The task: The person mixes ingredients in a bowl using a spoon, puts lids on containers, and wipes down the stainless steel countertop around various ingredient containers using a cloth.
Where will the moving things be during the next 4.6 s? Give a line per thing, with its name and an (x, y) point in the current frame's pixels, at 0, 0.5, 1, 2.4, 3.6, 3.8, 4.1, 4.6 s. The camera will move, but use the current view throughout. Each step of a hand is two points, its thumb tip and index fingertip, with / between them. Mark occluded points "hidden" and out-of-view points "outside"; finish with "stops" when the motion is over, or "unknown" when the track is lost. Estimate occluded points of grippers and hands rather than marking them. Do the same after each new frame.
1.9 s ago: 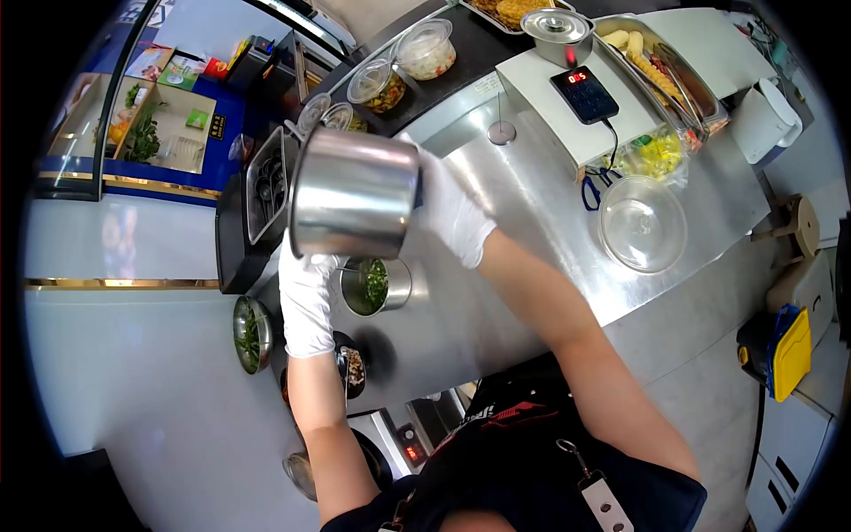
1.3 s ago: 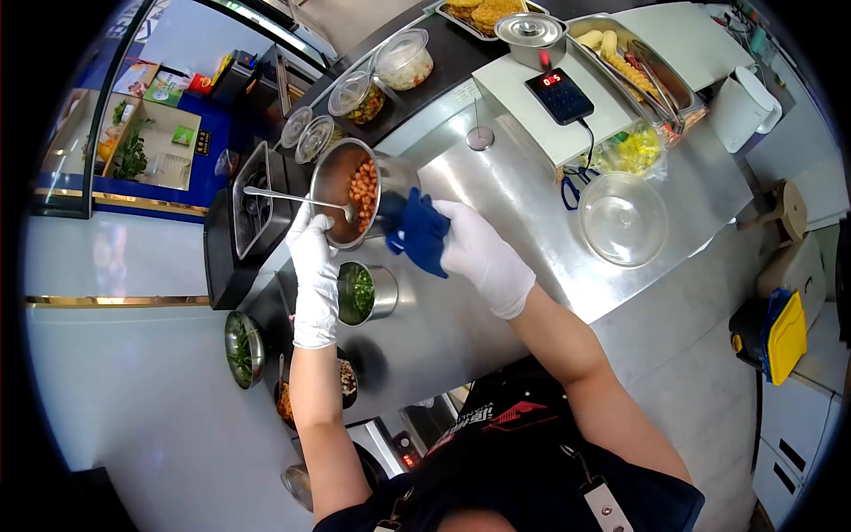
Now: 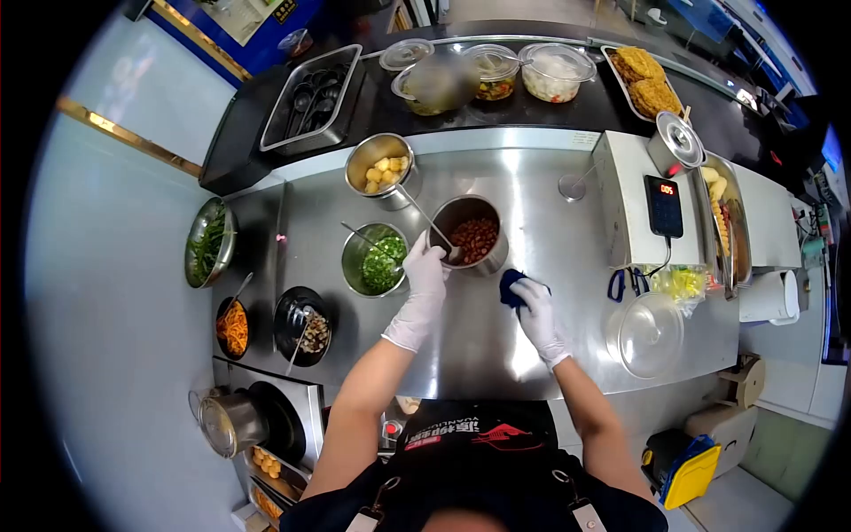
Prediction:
steel pot of peanuts: (469, 235) (468, 215) (480, 218) (480, 218) (480, 218) (480, 218) (480, 219) (445, 170)
steel pot of chopped green onions: (376, 259) (376, 259) (376, 259) (378, 316) (390, 289) (370, 276) (376, 276) (436, 266)
dark blue cloth: (513, 287) (515, 286) (529, 266) (409, 267) (412, 342) (457, 317) (501, 264) (507, 217)
left hand: (442, 251)/(440, 226) (442, 228)/(441, 208) (446, 243)/(442, 228) (337, 300)/(345, 274) (352, 286)/(353, 263) (338, 283)/(335, 259) (345, 283)/(341, 260) (397, 266)/(399, 242)
right hand: (528, 298)/(520, 281) (521, 301)/(519, 288) (518, 281)/(518, 260) (393, 250)/(376, 256) (398, 320)/(389, 321) (458, 302)/(450, 302) (498, 231)/(498, 244) (515, 192)/(510, 197)

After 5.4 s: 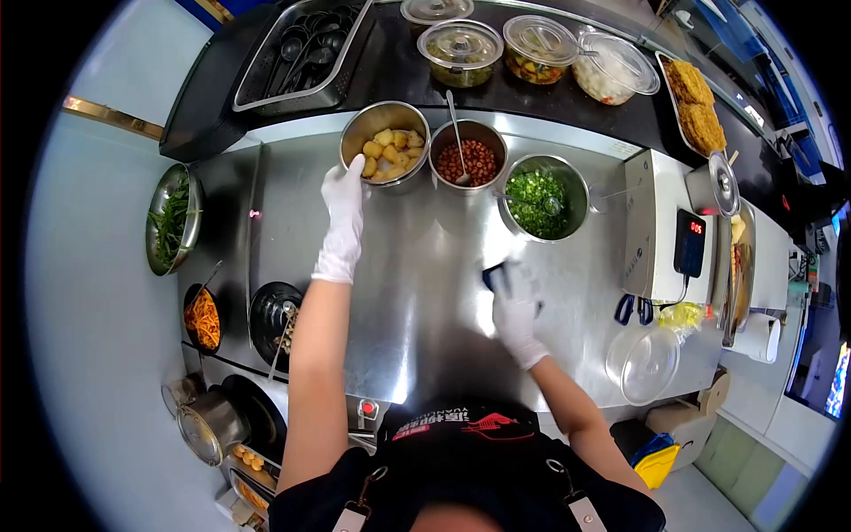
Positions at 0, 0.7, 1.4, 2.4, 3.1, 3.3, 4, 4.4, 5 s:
steel pot of yellow tofu puffs: (386, 144) (352, 302) (354, 363) (346, 387) (389, 352) (389, 351) (371, 358) (330, 351) (249, 336)
steel pot of brown shredded mushrooms: hidden hidden hidden (344, 355) hidden hidden hidden (429, 402) (429, 402)
dark blue cloth: (500, 279) (433, 229) (305, 154) (341, 193) (444, 323) (444, 323) (444, 323) (444, 323) (420, 335)
left hand: (355, 162)/(350, 166) (325, 326)/(316, 300) (328, 381)/(321, 359) (328, 407)/(318, 388) (359, 366)/(349, 343) (351, 359)/(343, 342) (327, 354)/(322, 351) (290, 365)/(281, 344) (218, 366)/(232, 354)
right hand: (498, 299)/(498, 276) (425, 257)/(426, 227) (296, 181)/(291, 160) (339, 198)/(328, 185) (427, 339)/(441, 335) (426, 338)/(439, 338) (406, 345)/(414, 338) (432, 318)/(437, 310) (450, 337)/(451, 327)

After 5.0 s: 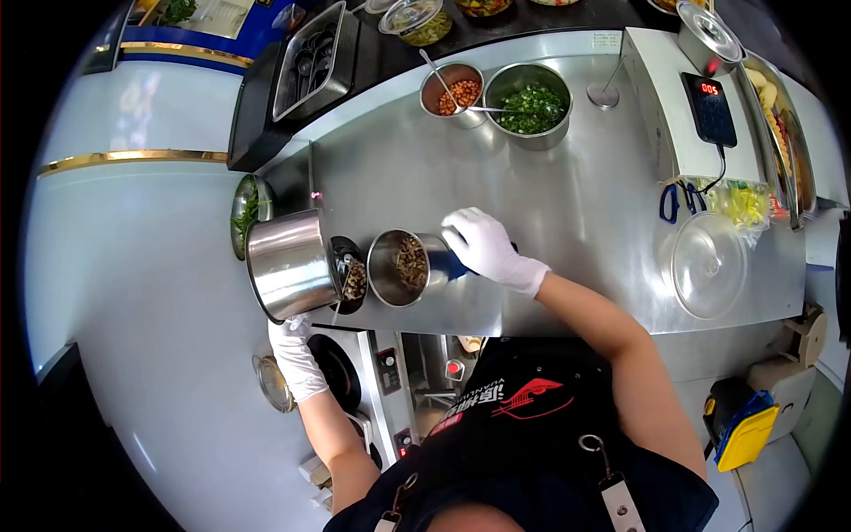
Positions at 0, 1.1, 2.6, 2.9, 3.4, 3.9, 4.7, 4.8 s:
steel pot of yellow tofu puffs: (293, 263) (445, 216) (412, 217) (387, 241) (445, 200) (538, 190) stops
steel pot of brown shredded mushrooms: (406, 267) (406, 267) (406, 267) (406, 267) (406, 267) (406, 267) (386, 270) (398, 280)
dark blue cloth: (460, 263) (502, 209) (544, 201) (509, 215) (521, 272) (557, 263) (443, 248) (438, 235)
left hand: (274, 296)/(286, 287) (426, 256)/(414, 219) (378, 243)/(367, 214) (352, 261)/(340, 232) (412, 226)/(400, 197) (472, 223)/(463, 206) (381, 302)/(371, 268) (376, 300)/(373, 268)
right hand: (449, 236)/(450, 227) (491, 257)/(493, 232) (578, 188)/(594, 168) (504, 199)/(500, 172) (550, 295)/(531, 269) (571, 288)/(563, 263) (419, 233)/(412, 222) (404, 227)/(393, 230)

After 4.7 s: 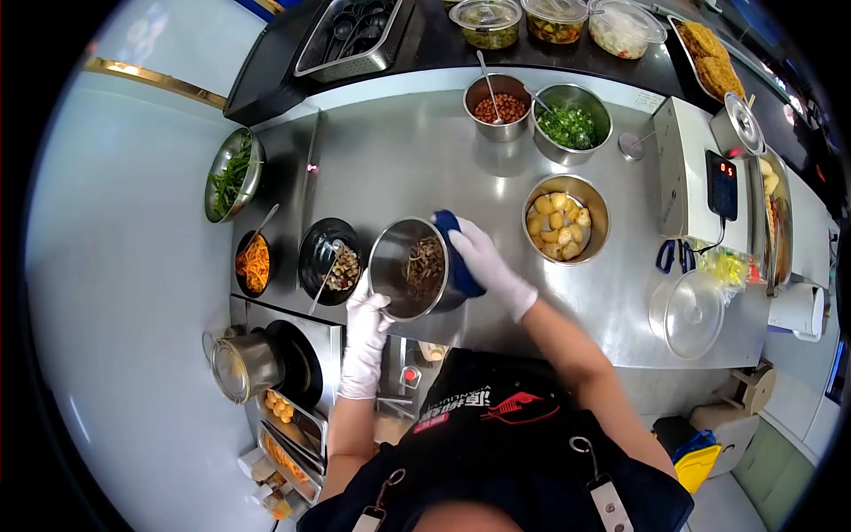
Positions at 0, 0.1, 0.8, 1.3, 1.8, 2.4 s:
steel pot of brown shredded mushrooms: (414, 269) (427, 282) (414, 254) (458, 198) (470, 198) (470, 198)
dark blue cloth: (459, 255) (460, 242) (472, 287) (518, 305) (596, 319) (596, 319)
clear plastic bowl: (689, 314) (689, 314) (689, 314) (689, 314) (689, 314) (703, 360)
left hand: (390, 301)/(382, 262) (385, 298)/(386, 262) (378, 270)/(369, 240) (419, 219)/(405, 194) (430, 217)/(408, 202) (579, 351)/(605, 326)
right hand: (452, 236)/(443, 222) (442, 227)/(424, 226) (463, 282)/(454, 275) (520, 328)/(516, 303) (675, 371)/(673, 369) (695, 397)/(692, 403)

